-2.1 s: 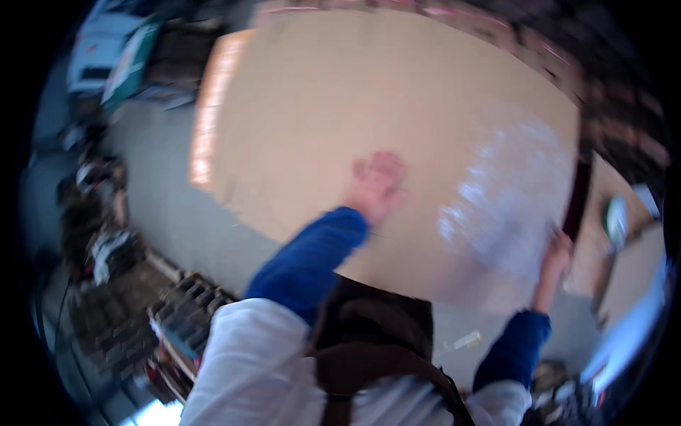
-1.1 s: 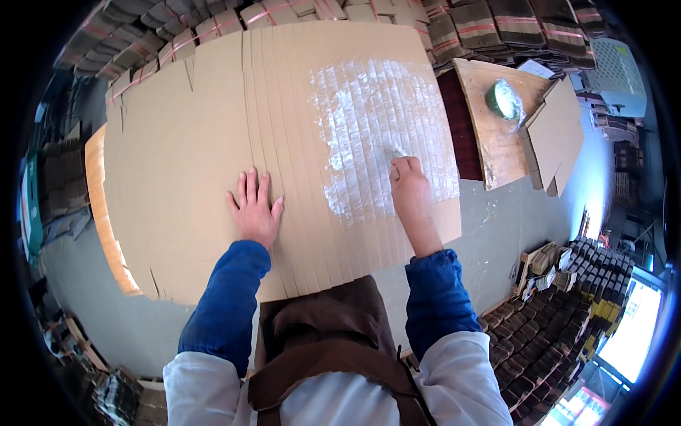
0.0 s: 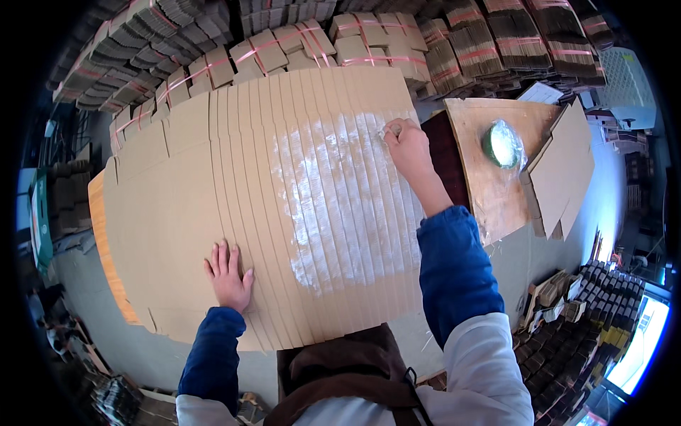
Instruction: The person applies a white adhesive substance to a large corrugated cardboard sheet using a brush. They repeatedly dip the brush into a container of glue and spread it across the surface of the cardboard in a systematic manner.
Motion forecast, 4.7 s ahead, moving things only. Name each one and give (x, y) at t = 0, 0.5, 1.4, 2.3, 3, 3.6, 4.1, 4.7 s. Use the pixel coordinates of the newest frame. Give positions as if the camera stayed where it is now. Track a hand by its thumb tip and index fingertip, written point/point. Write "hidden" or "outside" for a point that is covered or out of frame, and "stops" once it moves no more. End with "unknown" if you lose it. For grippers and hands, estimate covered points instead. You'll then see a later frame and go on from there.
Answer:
flat glue brush with wooden handle: (390, 130) (391, 128) (357, 127) (382, 127) (429, 149) (410, 129) (411, 149) (404, 208)
right hand: (383, 131)/(385, 131) (383, 131)/(384, 129) (362, 127)/(363, 123) (383, 144)/(379, 135) (427, 158)/(427, 151) (405, 130)/(404, 128) (404, 150)/(406, 148) (409, 210)/(411, 206)

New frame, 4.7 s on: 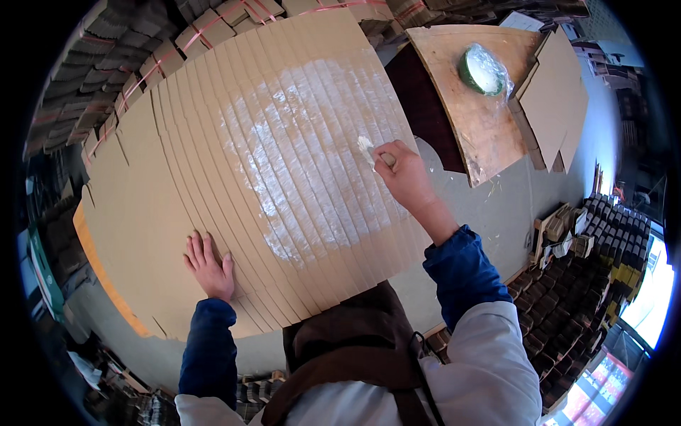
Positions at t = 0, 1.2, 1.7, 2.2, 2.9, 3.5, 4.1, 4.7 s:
flat glue brush with wooden handle: (376, 153) (397, 217) (425, 212) (412, 179) (513, 87) (397, 49) (511, 69) (486, 83)
right hand: (382, 155)/(383, 150) (399, 230)/(400, 221) (421, 232)/(423, 224) (417, 198)/(415, 188) (517, 88)/(513, 85) (394, 39)/(398, 41) (509, 67)/(508, 65) (486, 79)/(486, 77)

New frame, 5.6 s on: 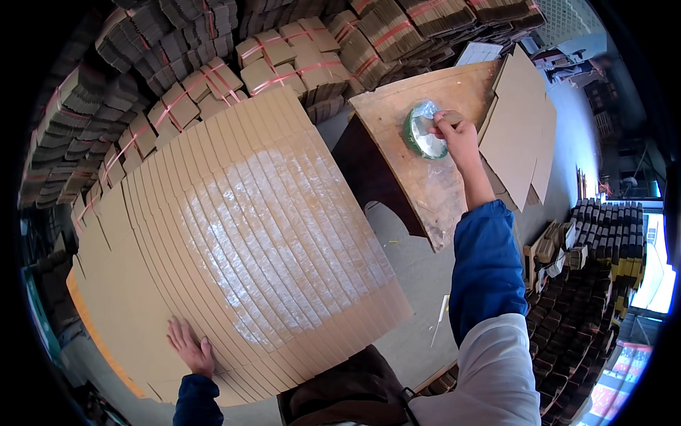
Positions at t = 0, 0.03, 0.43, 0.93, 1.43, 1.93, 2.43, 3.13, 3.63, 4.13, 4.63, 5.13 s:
flat glue brush with wooden handle: (439, 125) (439, 124) (437, 128) (445, 133) (467, 131) (389, 168) (212, 244) (157, 240) (170, 233) (148, 240) (184, 202) (165, 271)
right hand: (437, 116)/(433, 118) (438, 117)/(434, 118) (439, 124)/(435, 122) (460, 127)/(453, 125) (493, 135)/(484, 132) (438, 165)/(422, 165) (227, 239)/(221, 228) (159, 242)/(162, 235) (166, 234)/(173, 232) (148, 239)/(154, 237) (174, 197)/(181, 193) (176, 272)/(171, 265)

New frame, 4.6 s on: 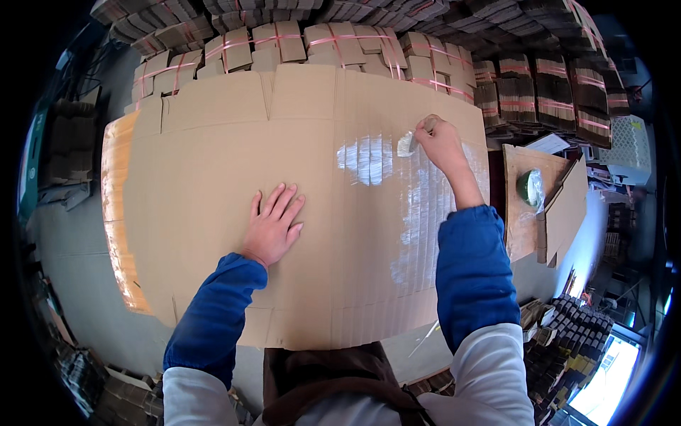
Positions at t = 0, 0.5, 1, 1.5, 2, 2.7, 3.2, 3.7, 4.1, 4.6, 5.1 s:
flat glue brush with wooden handle: (415, 140) (366, 183) (394, 157) (427, 147) (379, 142) (411, 187) (382, 232) (372, 217) (418, 195) (347, 229) (352, 205)
right hand: (411, 129)/(413, 130) (386, 190)/(384, 181) (389, 181)/(384, 172) (419, 160)/(417, 155) (383, 162)/(380, 154) (400, 207)/(398, 196) (385, 253)/(383, 241) (389, 224)/(389, 211) (406, 210)/(407, 198) (353, 238)/(353, 226) (351, 214)/(354, 205)

